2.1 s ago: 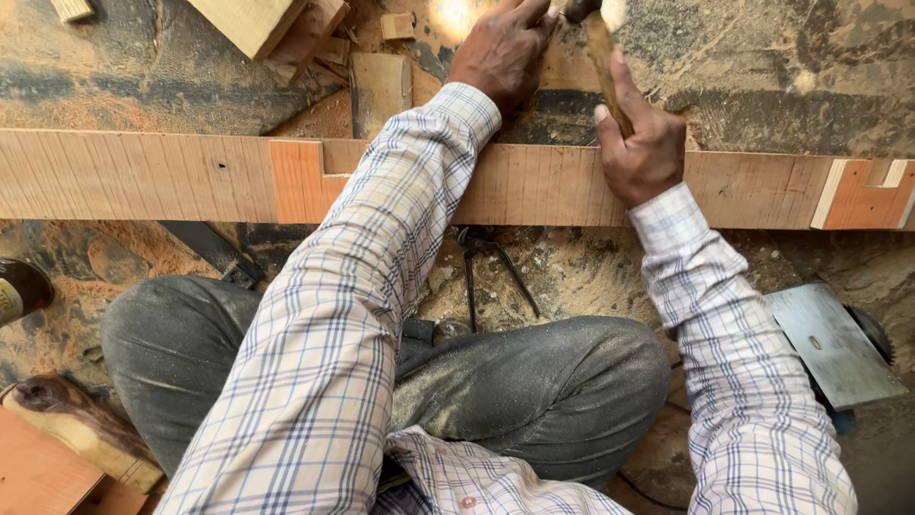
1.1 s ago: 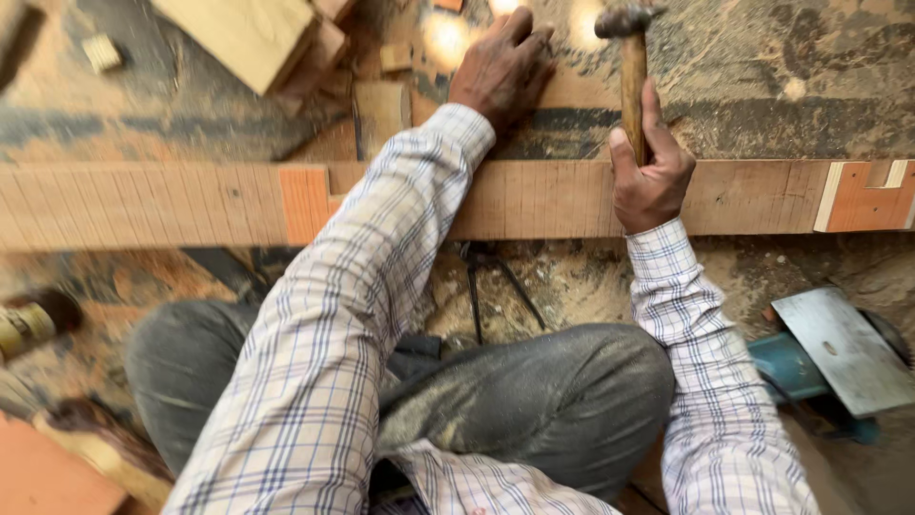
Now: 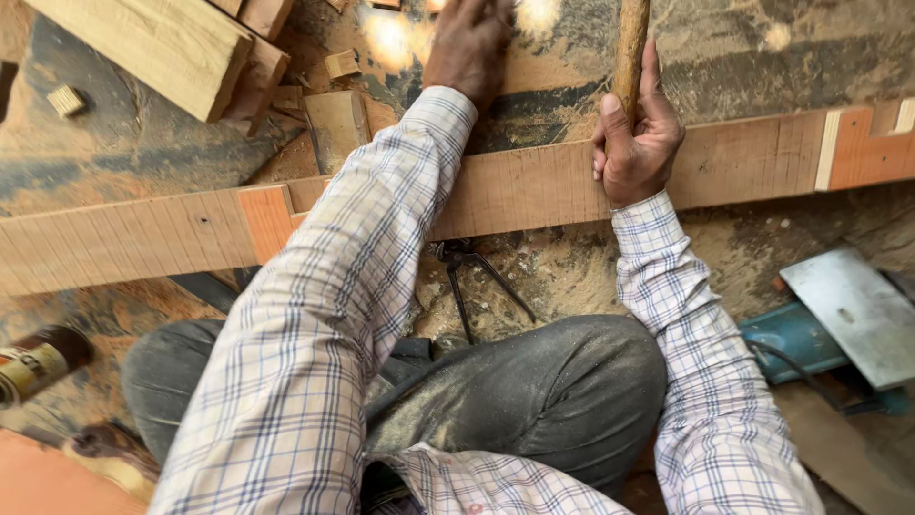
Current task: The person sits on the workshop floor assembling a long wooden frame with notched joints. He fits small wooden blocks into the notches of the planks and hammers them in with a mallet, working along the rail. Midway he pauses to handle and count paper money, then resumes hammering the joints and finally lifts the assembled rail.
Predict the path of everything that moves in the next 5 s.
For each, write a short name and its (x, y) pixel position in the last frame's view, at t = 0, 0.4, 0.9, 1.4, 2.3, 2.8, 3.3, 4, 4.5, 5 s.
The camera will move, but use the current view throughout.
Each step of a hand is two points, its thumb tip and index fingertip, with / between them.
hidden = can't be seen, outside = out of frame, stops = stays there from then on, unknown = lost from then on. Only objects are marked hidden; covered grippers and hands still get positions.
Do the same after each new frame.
wooden-handled hammer: (629, 54) (613, 56) (596, 46) (587, 46) outside (595, 43) (578, 33) (599, 27) (583, 36) (601, 19)
left hand: (506, 23)/(507, 0) (527, 38)/outside (530, 33)/outside (528, 33)/(520, 3) (522, 39)/(522, 15) (526, 32)/(517, 10) (517, 34)/(520, 29) (532, 28)/(519, 0) (532, 30)/(520, 13) (528, 31)/(519, 26)
right hand: (609, 97)/(646, 41) (595, 98)/(628, 42) (588, 91)/(613, 35) (587, 75)/(603, 22) outside (580, 59)/outside (577, 49)/outside (588, 51)/outside (577, 56)/(584, 4) (591, 39)/outside

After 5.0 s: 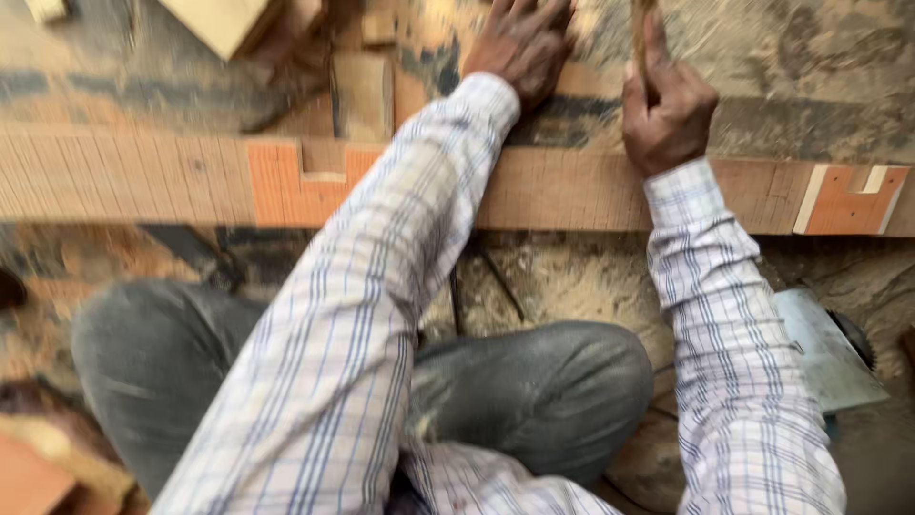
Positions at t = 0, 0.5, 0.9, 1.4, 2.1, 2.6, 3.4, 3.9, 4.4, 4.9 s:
wooden-handled hammer: (642, 43) (631, 41) (648, 29) (646, 210) (469, 244) (388, 234) (444, 225) (437, 245) (390, 251) (413, 231)
long wooden plank with notched blocks: (579, 190) (579, 190) (579, 190) (579, 190) (579, 190) (579, 190) (598, 178) (555, 174) (570, 178) (585, 175)
small metal nail: (585, 7) (585, 5) (586, 2) (489, 68) (336, 173) (333, 185) (273, 193) stops
right hand: (627, 60)/(645, 8) (622, 69)/(638, 8) (634, 59)/outside (627, 235)/(672, 187) (438, 283)/(486, 210) (392, 273)/(404, 214) (417, 261)/(440, 246) (418, 278)/(444, 235) (370, 290)/(397, 245) (376, 288)/(391, 260)

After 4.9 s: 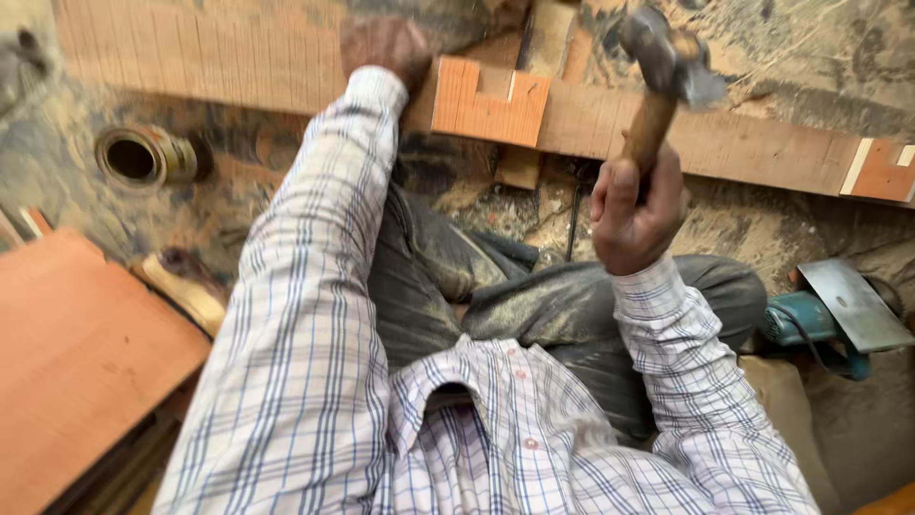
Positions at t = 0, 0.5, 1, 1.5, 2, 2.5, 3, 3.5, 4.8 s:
wooden-handled hammer: (650, 122) (629, 140) (560, 127) (581, 116) (593, 119) (660, 125) (694, 200) (679, 275) (739, 201)
left hand: (406, 29)/(396, 35) (408, 35)/(396, 47) (410, 33)/(398, 39) (417, 24)/(404, 25) (411, 31)/(395, 49) (415, 44)/(405, 63) (410, 34)/(398, 60) (411, 32)/(398, 49) (417, 35)/(404, 49)
right hand: (610, 165)/(604, 154) (591, 164)/(600, 144) (571, 155)/(571, 164) (576, 148)/(572, 177) (585, 177)/(580, 201) (612, 202)/(600, 210) (608, 212)/(595, 200) (603, 210)/(599, 191) (640, 220)/(618, 220)

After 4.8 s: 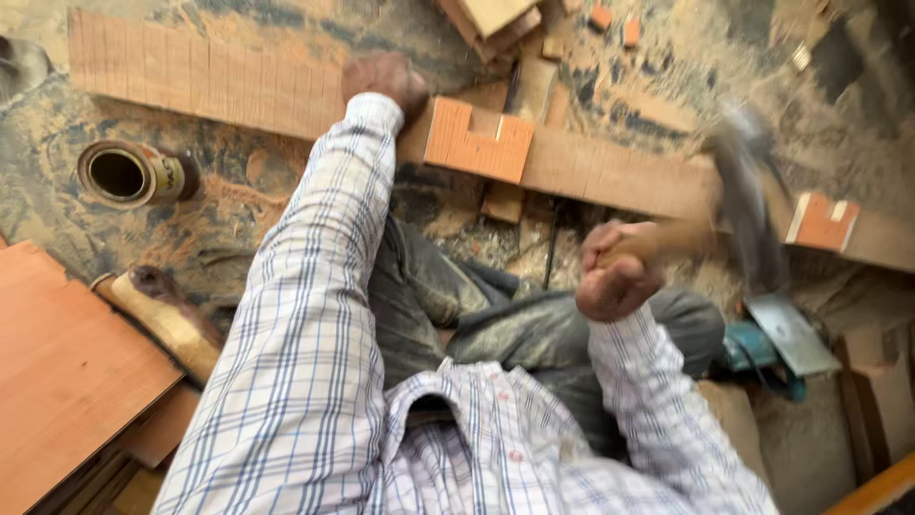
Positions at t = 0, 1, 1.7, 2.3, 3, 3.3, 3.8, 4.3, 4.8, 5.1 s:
wooden-handled hammer: (693, 236) (480, 256) (460, 251) (481, 248) (485, 219) (488, 225) (492, 232) (485, 236) stops
long wooden plank with notched blocks: (655, 183) (656, 179) (677, 198) (643, 182) (654, 195) stops
open brown and gold tin can: (136, 175) (136, 175) (136, 175) (136, 175) (136, 149) (112, 166) (143, 182) (157, 219) (128, 213) (128, 213)
small metal nail: hidden hidden hidden hidden hidden hidden hidden hidden (330, 148) (429, 106)
left hand: (407, 74)/(393, 85) (439, 56)/(428, 55) (432, 65)/(429, 66) (429, 43)/(423, 45) (116, 153)/(117, 147) (81, 169)/(92, 146) (120, 188)/(122, 172) (151, 159)/(151, 146) (317, 142)/(307, 142) (434, 112)/(432, 94)
right hand: (610, 249)/(589, 250) (492, 280)/(511, 292) (467, 280)/(488, 285) (489, 272)/(512, 280) (501, 241)/(505, 251) (504, 240)/(513, 258) (506, 242)/(523, 264) (506, 252)/(519, 271) (494, 258)/(508, 272) (486, 261)/(497, 274)

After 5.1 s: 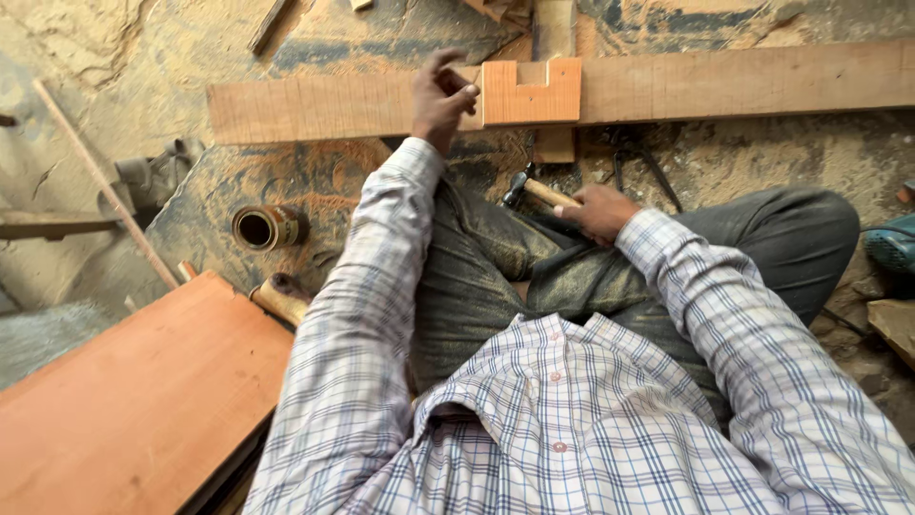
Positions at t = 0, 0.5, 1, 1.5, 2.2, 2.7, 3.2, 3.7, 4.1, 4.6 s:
wooden-handled hammer: (548, 195) (580, 119) (535, 105) (541, 171) (562, 190) (562, 190) (556, 189) (613, 178) (587, 186) (584, 103)
long wooden plank with notched blocks: (743, 80) (743, 80) (743, 80) (743, 80) (756, 84) (780, 76) (773, 55) (774, 44) (772, 70) (771, 82)
small metal nail: (466, 80) (476, 28) (470, 31) outside outside outside outside outside outside hidden
left hand: (472, 85)/(466, 69) (500, 75)/(506, 72) (500, 85)/(505, 82) (476, 85)/(486, 60) (426, 149)/(414, 68) (462, 131)/(465, 43) (470, 135)/(472, 36) (474, 115)/(474, 15) (469, 148)/(473, 54) (482, 60)/(460, 94)
right hand: (559, 212)/(575, 224) (564, 154)/(578, 156) (538, 134)/(554, 151) (552, 204)/(564, 217) (720, 80)/(712, 90) (731, 89)/(728, 96) (559, 195)/(561, 181) (599, 202)/(610, 202) (575, 211)/(591, 194) (575, 151)/(586, 166)

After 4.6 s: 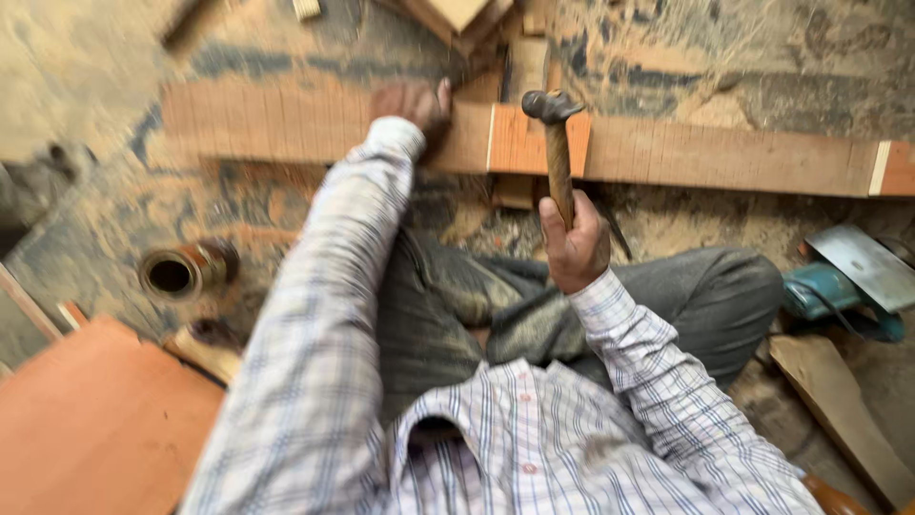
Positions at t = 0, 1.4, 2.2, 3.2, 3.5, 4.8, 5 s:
wooden-handled hammer: (558, 160) (635, 149) (535, 168) (558, 140) (537, 169) (489, 188) (549, 144)
left hand: (445, 86)/(420, 117) (438, 79)/(425, 101) (444, 77)/(431, 89) (443, 82)/(428, 102) (439, 81)/(422, 110) (446, 79)/(429, 110) (448, 79)/(433, 107)
right hand: (548, 208)/(554, 220) (585, 216)/(582, 217) (541, 205)/(549, 229) (561, 192)/(565, 212) (533, 203)/(549, 207) (516, 217)/(543, 218) (546, 191)/(572, 202)

